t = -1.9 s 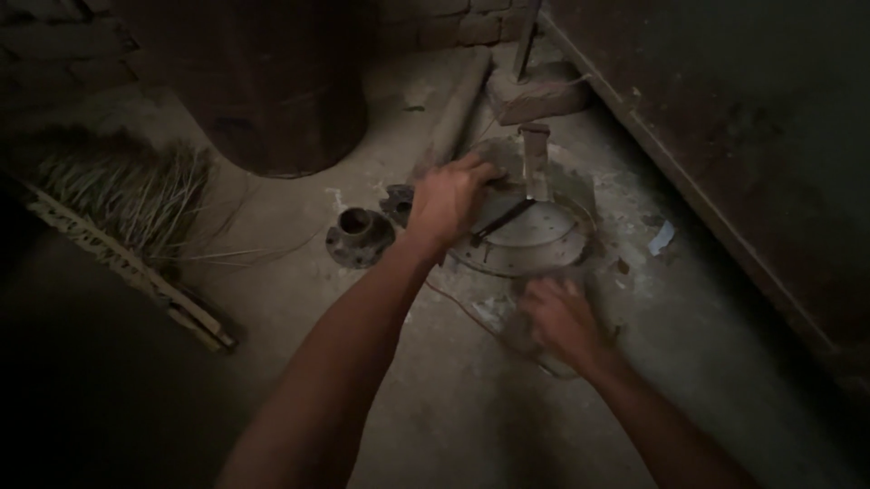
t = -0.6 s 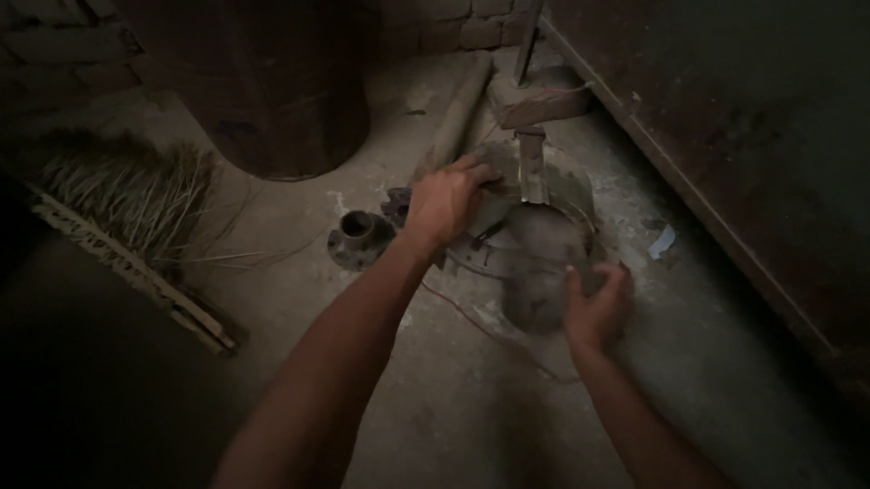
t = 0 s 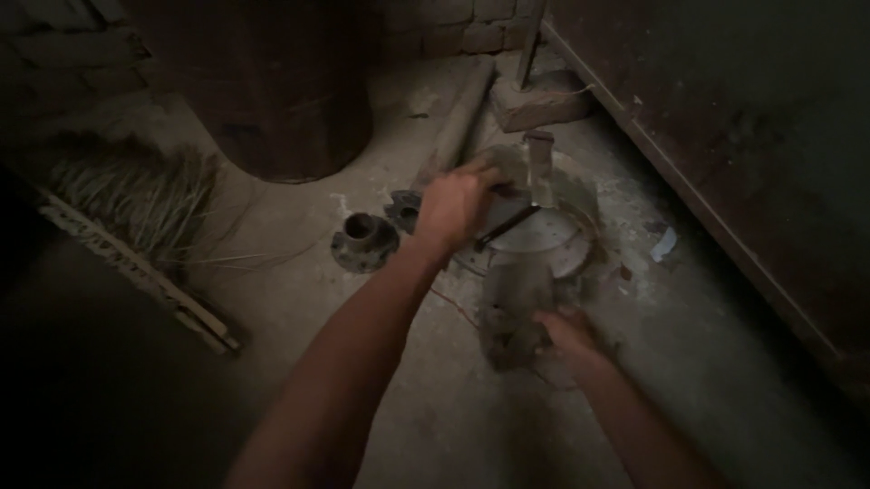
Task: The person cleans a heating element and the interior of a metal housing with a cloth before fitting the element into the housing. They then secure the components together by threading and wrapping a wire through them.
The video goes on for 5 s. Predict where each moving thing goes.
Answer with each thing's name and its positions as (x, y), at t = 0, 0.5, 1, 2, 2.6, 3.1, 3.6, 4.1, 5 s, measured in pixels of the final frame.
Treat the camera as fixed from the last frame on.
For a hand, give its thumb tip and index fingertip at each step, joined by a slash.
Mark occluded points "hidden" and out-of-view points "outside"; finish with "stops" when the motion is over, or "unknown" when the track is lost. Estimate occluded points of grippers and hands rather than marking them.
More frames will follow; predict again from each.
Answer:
grey cleaning cloth: (519, 312) (573, 291) (570, 291) (548, 322) (555, 325) (554, 339) (530, 282) (526, 273) (512, 316)
left hand: (483, 195)/(499, 181) (484, 196)/(498, 180) (482, 193)/(500, 176) (483, 204)/(500, 170) (491, 215)/(507, 171) (490, 217)/(508, 174) (492, 220)/(510, 174) (487, 218)/(508, 169) (476, 215)/(509, 171)
right hand: (537, 309)/(544, 307) (580, 292)/(598, 283) (614, 284)/(635, 270) (574, 306)/(582, 308) (570, 294)/(584, 314) (565, 301)/(578, 306) (532, 284)/(536, 265) (534, 243)/(537, 241) (497, 265)/(498, 265)

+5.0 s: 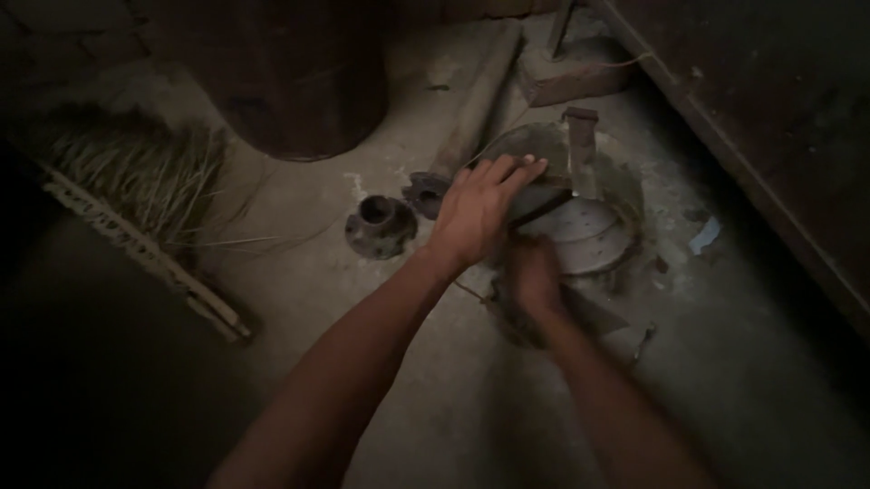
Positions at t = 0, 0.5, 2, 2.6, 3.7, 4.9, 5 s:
grey cleaning cloth: (533, 310) (537, 300) (545, 230) (542, 224) (519, 259) (554, 243) (553, 257)
right hand: (519, 255)/(519, 255) (500, 251)/(499, 240) (526, 243)/(540, 207) (531, 249)/(538, 215) (487, 224)/(494, 204) (543, 261)/(550, 226) (550, 266)/(553, 237)

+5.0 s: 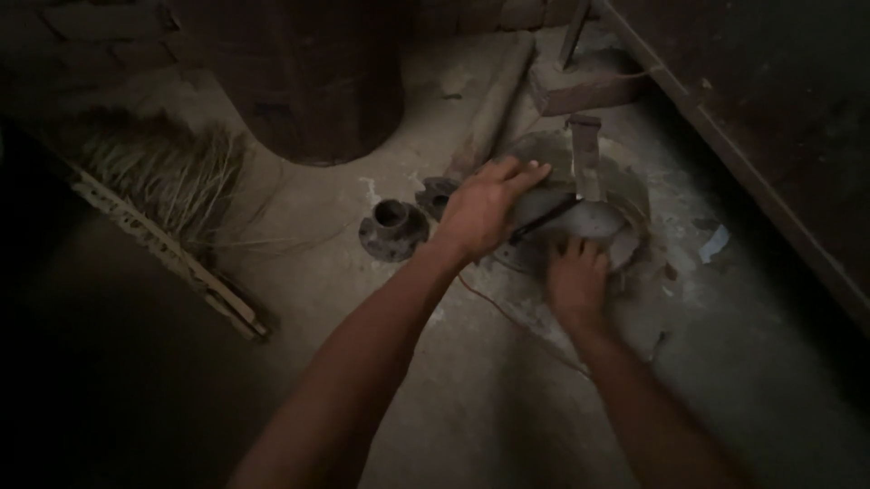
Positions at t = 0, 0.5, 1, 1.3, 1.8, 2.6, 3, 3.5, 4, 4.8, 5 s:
round metal electric stove with heating coil: (571, 201) (567, 200) (573, 202) (571, 202) (569, 201) (566, 213) (561, 209) (556, 207) (552, 239) (556, 289) (554, 292)
grey cleaning cloth: (560, 261) (566, 241) (533, 263) (541, 229) (539, 273) (527, 210) (508, 200) (479, 200) (460, 226) (469, 260) (457, 281)
left hand: (502, 207)/(544, 164) (502, 212)/(541, 163) (511, 216)/(553, 167) (508, 209)/(544, 164) (494, 213)/(540, 164) (515, 202)/(524, 169) (488, 160)/(490, 156) (491, 122)/(460, 157) (498, 165)/(470, 184) (492, 200)/(483, 182) (495, 206)/(472, 187)
right hand: (557, 269)/(560, 242) (572, 263)/(567, 248) (554, 242)/(560, 208) (550, 207)/(551, 182) (542, 271)/(549, 230) (566, 158)/(557, 143) (552, 137)/(584, 116) (548, 158)/(568, 129) (566, 172)/(566, 165) (591, 256)/(607, 273) (580, 271)/(589, 280)

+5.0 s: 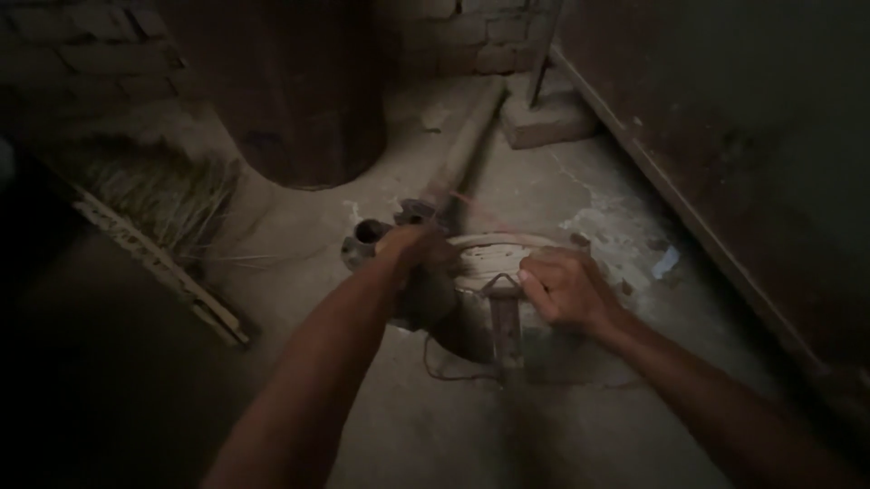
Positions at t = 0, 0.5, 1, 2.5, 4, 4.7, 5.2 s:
round metal electric stove with heating coil: (508, 296) (512, 268) (509, 289) (511, 292) (527, 310) (521, 303) (514, 287)
grey cleaning cloth: (424, 288) (434, 290) (440, 315) (343, 404) stops
thin red wire with taped end: (449, 378) (449, 378) (449, 378) (449, 378) (431, 303) (429, 298) (413, 290)
left hand: (459, 221)/(440, 207) (464, 239)/(439, 229) (465, 269)/(438, 258) (474, 276)/(451, 265) (422, 289)/(427, 300) (413, 302)/(419, 301) (404, 288)/(398, 282)
right hand: (525, 273)/(534, 282) (525, 287)/(527, 284) (520, 323)/(521, 312) (529, 295)/(532, 292) (518, 270)/(474, 262) (506, 270)/(463, 261) (452, 267)/(440, 251)

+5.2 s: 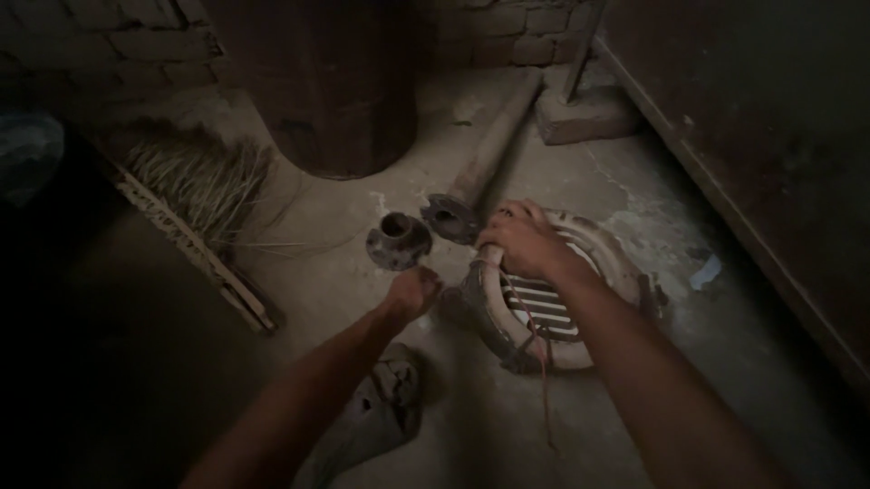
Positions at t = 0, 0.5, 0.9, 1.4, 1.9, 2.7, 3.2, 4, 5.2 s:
thin red wire: (536, 333) (536, 333) (527, 305) (600, 290) (597, 314) (582, 224) (611, 231) (605, 233) (616, 232)
thin red wire with taped end: (451, 288) (458, 298) (468, 314) stops
left hand: (439, 284)/(432, 277) (445, 292)/(447, 249) (513, 277)/(517, 267) (547, 261)/(541, 254) (572, 314)/(593, 297) (556, 222)/(569, 221) (571, 241)/(576, 233) (586, 272)/(608, 240) (593, 295)/(606, 245)
right hand: (493, 266)/(481, 249) (508, 263)/(471, 233) (613, 247)/(620, 216) (627, 272)/(639, 252) (633, 244)/(628, 236) (652, 244)/(625, 272) (666, 233)/(654, 249) (658, 272)/(648, 275) (638, 274)/(683, 252)

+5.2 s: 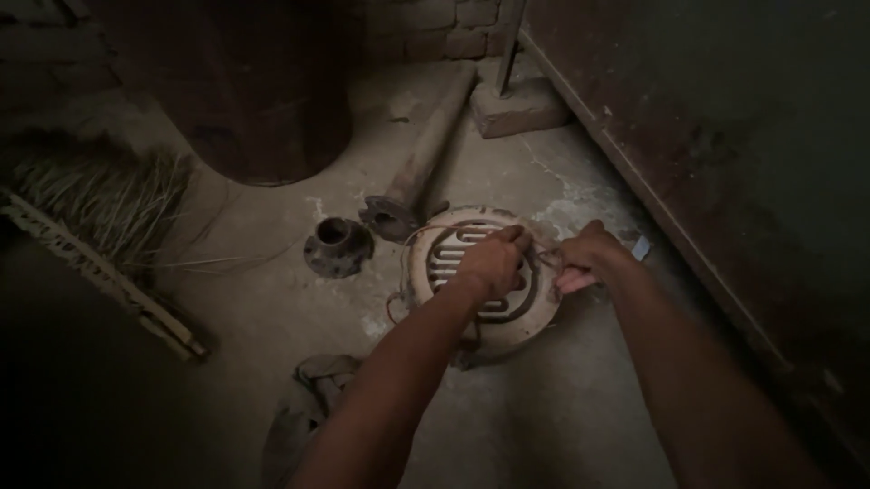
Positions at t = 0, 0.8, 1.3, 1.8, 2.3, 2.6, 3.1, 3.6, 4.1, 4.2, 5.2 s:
round metal electric stove with heating coil: (483, 280) (480, 288) (476, 293) (478, 289) (486, 267) (481, 262) (478, 263) (472, 280) (466, 287) stops
thin red wire: (500, 228) (371, 278) stops
thin red wire with taped end: (391, 307) (389, 311) (388, 314) (392, 314) (459, 327) (450, 326) (460, 297) (467, 277) (486, 266) (484, 272) (520, 221)
left hand: (517, 285)/(525, 235) (422, 255)/(421, 240) (391, 341)/(394, 334) (403, 348)/(405, 341) (426, 301)/(409, 303) (409, 301)/(394, 281) (392, 258)/(397, 268) (391, 252)/(389, 250) (394, 237)/(388, 256) (397, 239)/(394, 259) (538, 251)/(525, 237)
right hand: (557, 261)/(597, 236) (487, 301)/(494, 285) (486, 372)/(476, 324) (472, 356)/(447, 309) (509, 291)/(476, 244) (506, 285)/(469, 239) (492, 306)/(466, 259) (475, 353)/(453, 308) (482, 258)/(475, 248) (479, 239)/(473, 249) (495, 198)/(501, 197)

